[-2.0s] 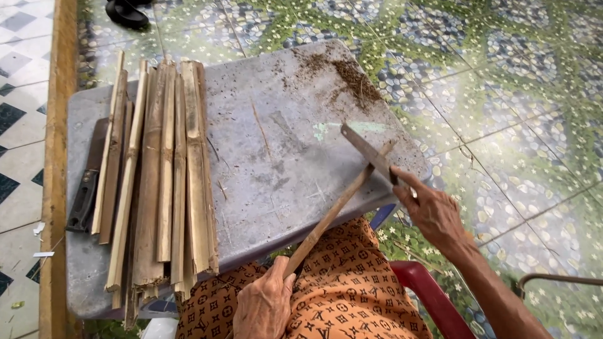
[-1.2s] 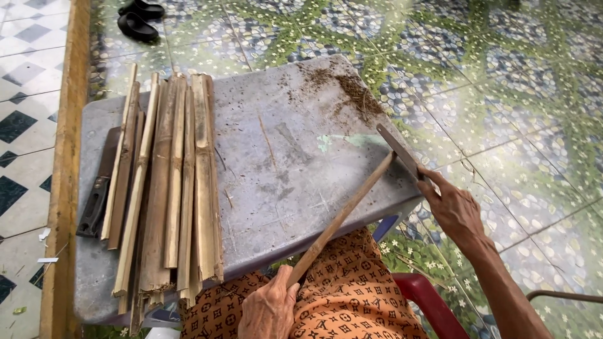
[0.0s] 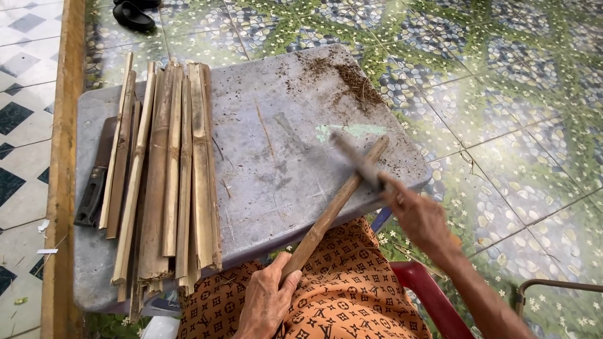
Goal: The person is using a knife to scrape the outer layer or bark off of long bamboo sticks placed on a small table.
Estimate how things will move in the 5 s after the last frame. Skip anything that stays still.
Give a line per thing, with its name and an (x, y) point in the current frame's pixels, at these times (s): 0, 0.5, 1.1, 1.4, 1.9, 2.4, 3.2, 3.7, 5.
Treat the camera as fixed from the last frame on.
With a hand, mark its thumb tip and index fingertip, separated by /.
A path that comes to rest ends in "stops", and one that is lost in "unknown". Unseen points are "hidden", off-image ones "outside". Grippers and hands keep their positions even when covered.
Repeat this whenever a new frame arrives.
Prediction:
knife with wooden handle: (371, 175) (390, 164) (381, 166) (380, 169) (410, 154) (422, 165) (400, 174) (402, 169) (413, 168)
left hand: (299, 272)/(296, 276) (294, 273)/(295, 271) (298, 270)/(297, 273) (297, 270)/(296, 275) (294, 276)/(296, 280) (301, 281)/(297, 256) (296, 278)/(295, 246) (297, 277)/(298, 245) (297, 275)/(298, 242)
right hand: (389, 197)/(386, 176) (405, 186)/(402, 170) (399, 188)/(392, 173) (395, 193)/(391, 173) (420, 172)/(420, 158) (423, 183)/(420, 170) (411, 185)/(405, 161) (410, 181)/(410, 156) (418, 180)/(423, 156)

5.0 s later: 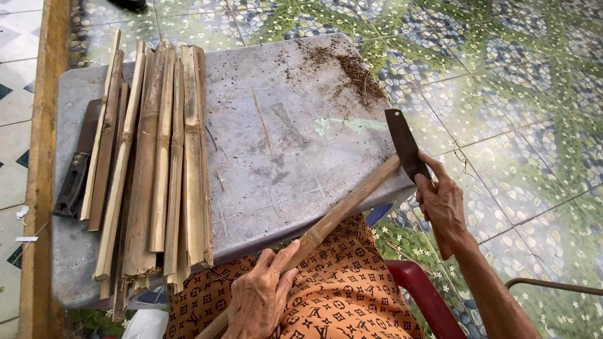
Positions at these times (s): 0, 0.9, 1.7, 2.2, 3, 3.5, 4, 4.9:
knife with wooden handle: (415, 166) (401, 175) (410, 173) (395, 177) (360, 220) (424, 174) (397, 183) (380, 187)
right hand: (419, 178)/(425, 154) (412, 193)/(408, 169) (416, 190)/(421, 163) (406, 194)/(406, 169) (382, 237)/(370, 210) (432, 188)/(436, 160) (405, 199)/(414, 165) (393, 204)/(388, 175)

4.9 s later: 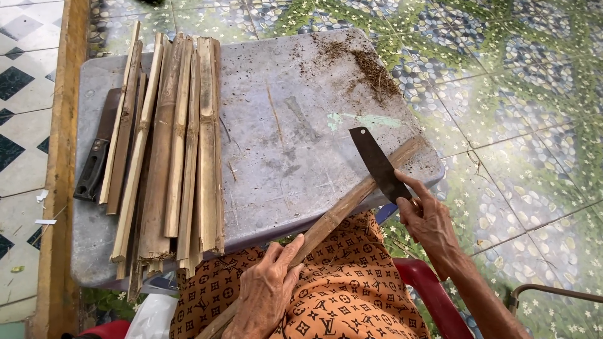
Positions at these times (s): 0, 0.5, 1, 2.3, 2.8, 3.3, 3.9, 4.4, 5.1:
knife with wooden handle: (391, 185) (382, 191) (394, 188) (376, 190) (385, 185) (426, 166) (412, 177) (411, 185) (421, 175)
right hand: (403, 202)/(399, 173) (400, 213)/(392, 185) (407, 205)/(404, 175) (393, 209)/(385, 181) (396, 206)/(396, 175) (429, 179)/(433, 150) (415, 194)/(420, 164) (416, 203)/(420, 173) (426, 191)/(429, 161)

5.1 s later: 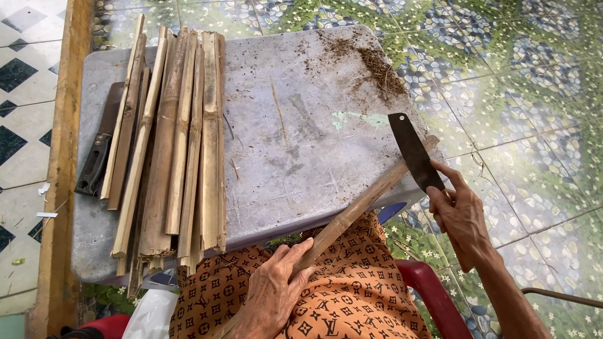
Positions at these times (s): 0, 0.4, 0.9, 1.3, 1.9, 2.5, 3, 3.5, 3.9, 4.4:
knife with wooden handle: (427, 176) (410, 178) (379, 203) (396, 187) (377, 195) (359, 210) (369, 199) (380, 188) (368, 204) (404, 174)
right hand: (431, 192)/(436, 162) (419, 197)/(422, 167) (396, 220)/(391, 193) (407, 204)/(408, 175) (392, 224)/(388, 202) (378, 238)/(370, 214) (387, 224)/(381, 206) (393, 216)/(392, 193) (386, 230)/(382, 206) (418, 201)/(417, 181)

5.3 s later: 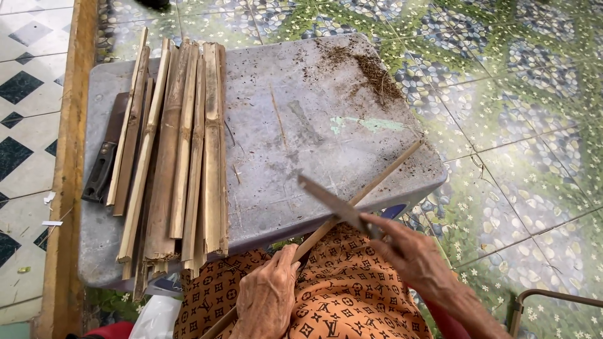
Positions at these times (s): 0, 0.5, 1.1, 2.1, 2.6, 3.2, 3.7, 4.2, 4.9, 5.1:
knife with wooden handle: (356, 218) (375, 201) (361, 203) (444, 160) (433, 164) (440, 158) (435, 171) (421, 177) (404, 187) (383, 201)
right hand: (379, 242)/(368, 218) (390, 225)/(386, 199) (383, 229)/(376, 206) (451, 182)/(455, 165) (445, 189)/(446, 170) (448, 176)/(449, 161) (448, 175)/(439, 169) (425, 187)/(425, 156) (410, 200)/(407, 168) (396, 219)/(390, 189)

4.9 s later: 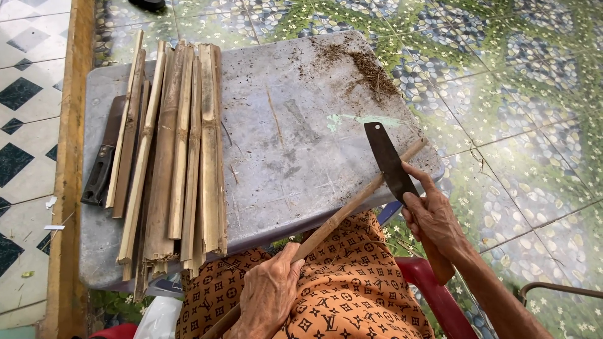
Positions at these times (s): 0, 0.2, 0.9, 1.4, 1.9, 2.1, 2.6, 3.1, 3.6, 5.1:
knife with wooden handle: (400, 184) (380, 198) (376, 199) (369, 207) (369, 206) (355, 213) (406, 187) (361, 217) (364, 209) (382, 184)
right hand: (407, 196)/(404, 165) (394, 216)/(387, 186) (389, 215)/(383, 183) (382, 222)/(375, 191) (380, 222)/(374, 190) (373, 230)/(362, 199) (417, 201)/(413, 170) (373, 230)/(362, 198) (377, 222)/(367, 191) (395, 201)/(391, 171)

